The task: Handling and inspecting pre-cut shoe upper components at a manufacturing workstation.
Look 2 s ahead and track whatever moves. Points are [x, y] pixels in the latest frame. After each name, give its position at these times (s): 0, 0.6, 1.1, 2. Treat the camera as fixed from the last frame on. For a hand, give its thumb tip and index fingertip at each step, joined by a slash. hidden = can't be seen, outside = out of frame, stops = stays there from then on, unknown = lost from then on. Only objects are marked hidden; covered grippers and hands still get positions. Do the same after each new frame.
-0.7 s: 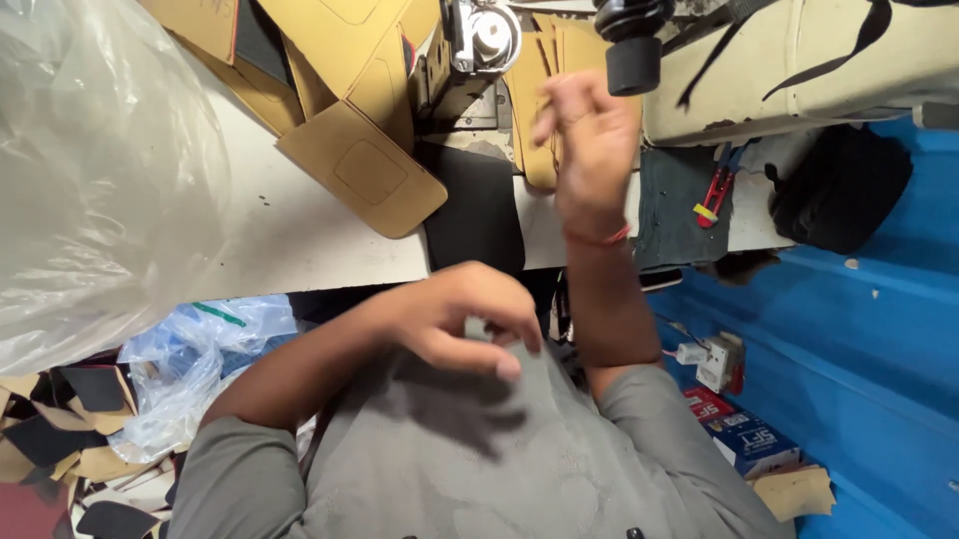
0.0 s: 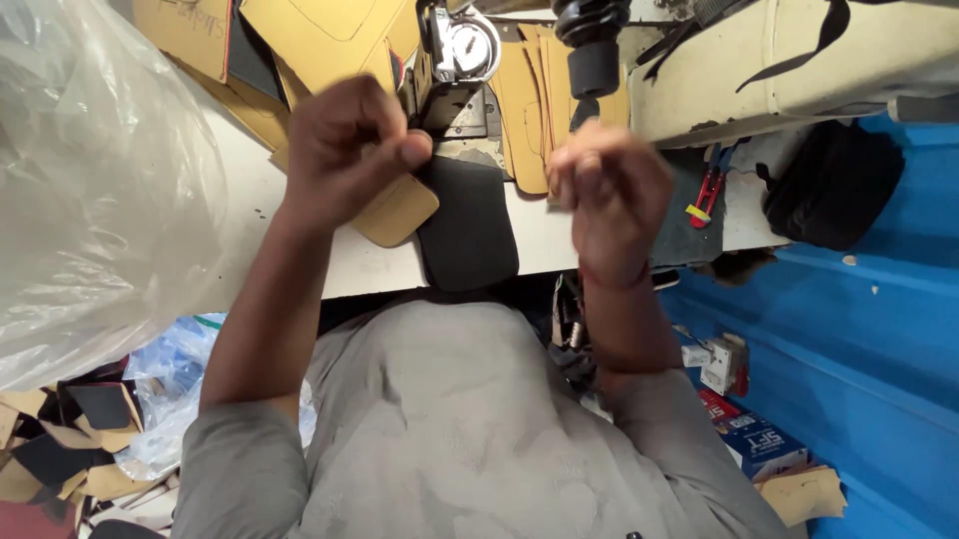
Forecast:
left hand: [421, 145]/[382, 152] [436, 68]/[398, 124] [430, 72]/[387, 127] [433, 84]/[402, 147]
right hand: [602, 177]/[574, 177] [465, 143]/[478, 163] [483, 149]/[510, 182] [478, 168]/[494, 195]

